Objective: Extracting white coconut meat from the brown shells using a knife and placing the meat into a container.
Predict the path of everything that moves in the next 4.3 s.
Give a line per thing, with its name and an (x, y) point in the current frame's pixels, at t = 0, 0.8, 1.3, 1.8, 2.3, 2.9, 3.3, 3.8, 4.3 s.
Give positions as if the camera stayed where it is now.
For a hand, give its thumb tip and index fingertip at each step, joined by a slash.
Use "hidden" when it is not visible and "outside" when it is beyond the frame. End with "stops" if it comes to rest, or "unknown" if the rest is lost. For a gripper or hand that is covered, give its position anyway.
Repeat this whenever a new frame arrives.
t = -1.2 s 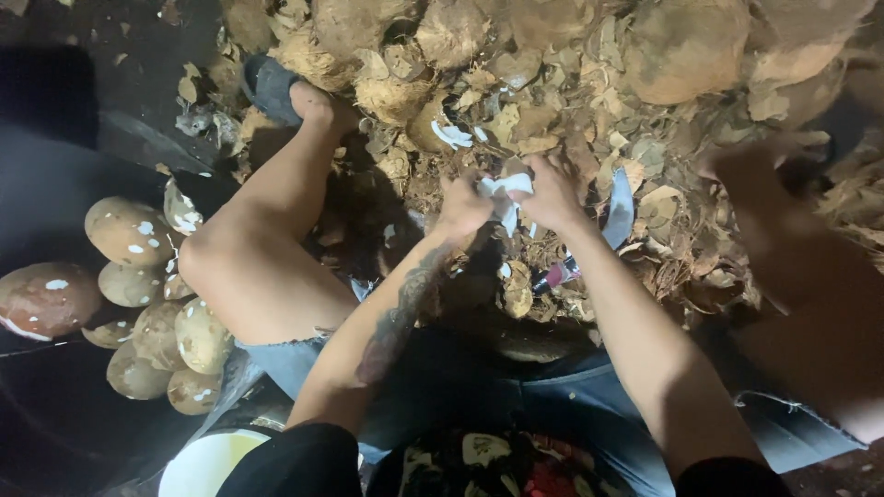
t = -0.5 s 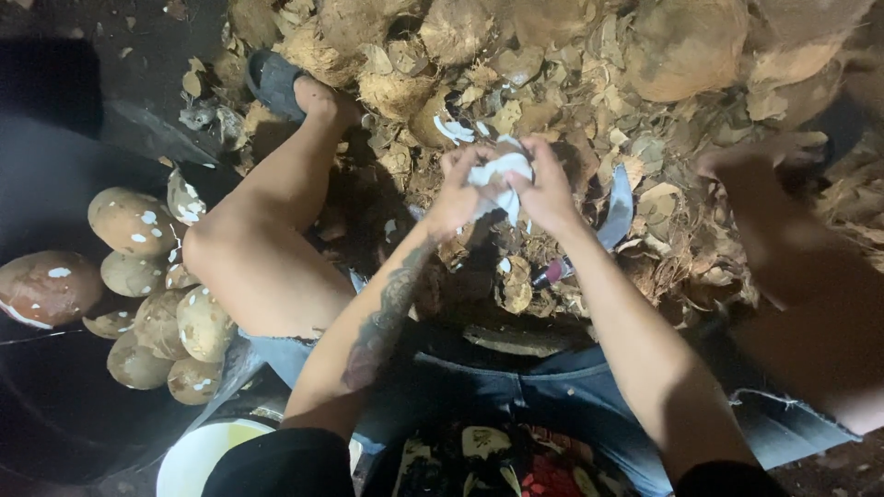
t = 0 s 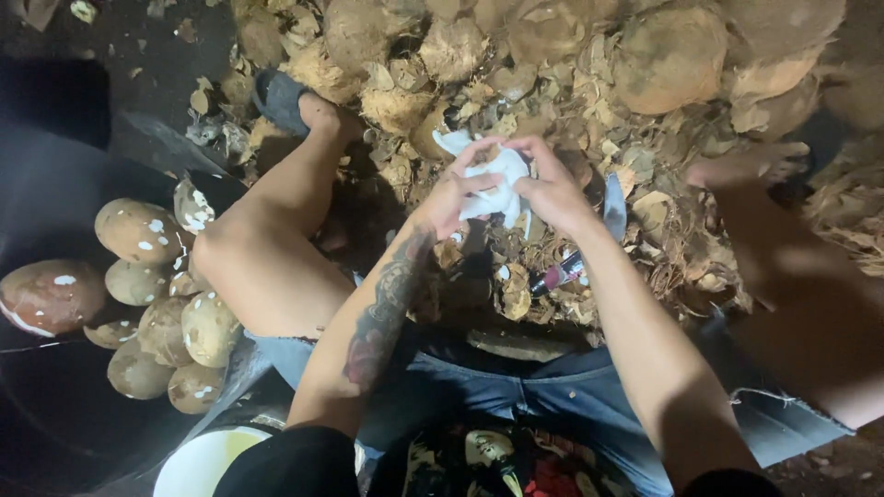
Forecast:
large bunch of white coconut meat: (495, 185) (495, 178) (450, 142) (421, 129) (398, 122) (376, 107) (390, 117) (414, 131) (417, 127)
broken coconut meat chunk with brown skin: (450, 141) (450, 141) (450, 141) (450, 141) (450, 141) (423, 98) (435, 52) (386, 91) (385, 99)
small white coconut meat piece: hidden hidden (530, 201) (618, 148) (531, 101) (508, 84) (492, 73) (454, 98) (436, 81)
left hand: (502, 173)/(500, 138) (493, 143)/(495, 124) (444, 124)/(432, 116) (407, 109)/(395, 113) (383, 104)/(371, 112) (362, 95)/(352, 101) (377, 107)/(365, 109) (387, 109)/(379, 86) (400, 99)/(379, 94)
right hand: (514, 190)/(503, 144) (511, 153)/(516, 141) (529, 218)/(527, 196) (617, 145)/(633, 133) (501, 106)/(509, 101) (451, 128)/(441, 105) (479, 56)/(451, 65) (421, 83)/(423, 82) (423, 61)/(420, 51)

